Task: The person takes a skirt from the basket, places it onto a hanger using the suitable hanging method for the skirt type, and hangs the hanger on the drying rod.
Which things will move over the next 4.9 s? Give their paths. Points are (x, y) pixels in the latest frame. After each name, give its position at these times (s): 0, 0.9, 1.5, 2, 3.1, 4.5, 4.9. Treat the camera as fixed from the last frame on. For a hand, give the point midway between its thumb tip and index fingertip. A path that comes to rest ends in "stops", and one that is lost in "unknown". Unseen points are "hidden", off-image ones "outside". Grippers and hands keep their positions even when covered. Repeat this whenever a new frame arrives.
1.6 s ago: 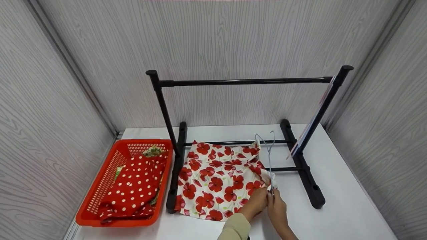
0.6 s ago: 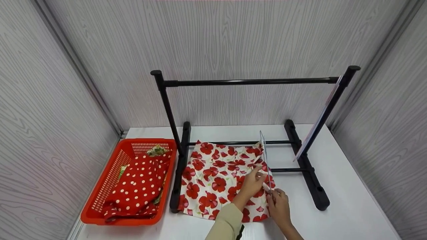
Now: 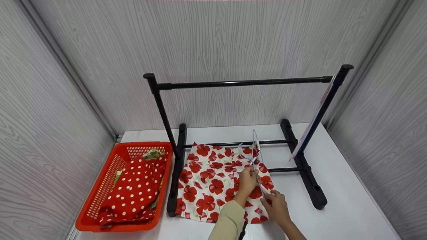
white skirt with red flowers: (222, 183) (224, 183) (226, 182) (228, 181) (239, 183) (238, 189) (235, 190)
light blue wire hanger: (256, 167) (253, 173) (253, 173) (242, 173) (230, 173) (222, 174) (223, 174)
left hand: (255, 168) (247, 165) (249, 163) (238, 161) (223, 160) (215, 162) (221, 161)
right hand: (260, 193) (265, 178) (267, 167) (280, 164) (295, 166) (292, 181) (284, 181)

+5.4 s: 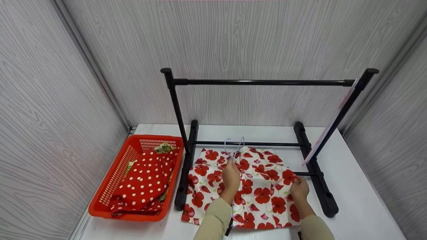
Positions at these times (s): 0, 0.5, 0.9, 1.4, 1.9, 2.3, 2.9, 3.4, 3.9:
white skirt with red flowers: (244, 188) (247, 188) (245, 190) (246, 190) (246, 190) (244, 189) (245, 188) (249, 183) (247, 171)
light blue wire hanger: (234, 172) (233, 172) (235, 173) (245, 174) (244, 175) (255, 172) (258, 171) (252, 162) (263, 141)
left hand: (233, 159) (230, 157) (234, 157) (246, 161) (242, 163) (217, 176) (214, 187) (224, 182) (243, 178)
right hand: (293, 176) (303, 173) (296, 183) (259, 185) (237, 197) (246, 193) (252, 190) (250, 186) (261, 170)

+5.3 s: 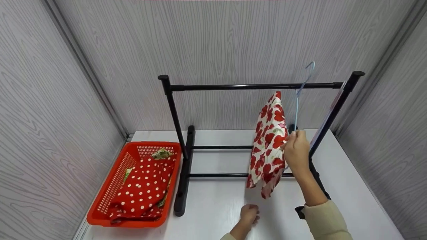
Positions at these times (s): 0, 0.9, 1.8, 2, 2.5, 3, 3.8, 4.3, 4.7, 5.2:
white skirt with red flowers: (269, 143) (293, 153) (293, 157) stops
light blue wire hanger: (297, 107) (318, 114) (319, 119) (319, 121) (319, 122) (319, 128) stops
left hand: (255, 204) (207, 172) (161, 169) (155, 173) (155, 182) (154, 191) (153, 195) (149, 193) (140, 186) (147, 173)
right hand: (287, 131) (308, 129) (311, 136) (311, 137) (313, 139) (335, 153) (333, 187) (320, 193) (319, 196) (320, 196)

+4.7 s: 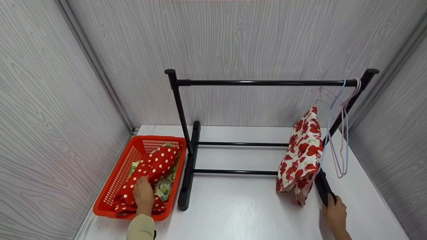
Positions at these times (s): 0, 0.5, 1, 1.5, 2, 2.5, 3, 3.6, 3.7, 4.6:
red polka-dot skirt: (147, 179) (150, 177) (156, 167) (163, 162) (180, 165) (210, 164) (231, 164) (225, 182) (224, 183) (224, 191)
left hand: (145, 179) (152, 167) (145, 151) (156, 140) (181, 138) (214, 137) (219, 133) (219, 153) (220, 155) unknown
right hand: (324, 196) (326, 196) (326, 196) (326, 196) (326, 197) (325, 196) (326, 196) (274, 201) (266, 195) (249, 171)

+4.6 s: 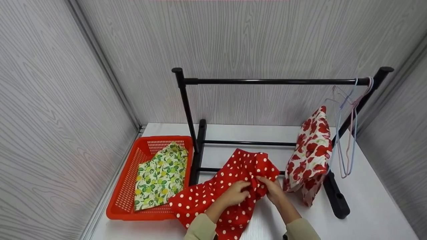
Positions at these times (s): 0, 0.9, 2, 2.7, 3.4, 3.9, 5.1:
red polka-dot skirt: (230, 190) (247, 182) (238, 174) (235, 174) (236, 174) (255, 171) (253, 179)
right hand: (255, 170) (272, 155) (288, 143) (286, 146) (295, 144) (302, 127) (279, 166)

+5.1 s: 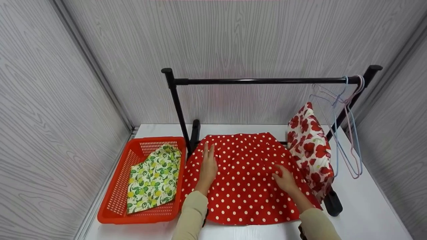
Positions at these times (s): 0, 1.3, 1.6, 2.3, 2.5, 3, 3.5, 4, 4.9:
red polka-dot skirt: (247, 179) (245, 178) (245, 178) (245, 178) (245, 178) (244, 178) (243, 178) (243, 178) (233, 177)
left hand: (212, 148) (254, 199) (261, 206) (267, 212) (265, 210) (264, 203) (257, 195) (271, 200) (253, 181)
right hand: (273, 166) (325, 193) (337, 193) (328, 194) stops

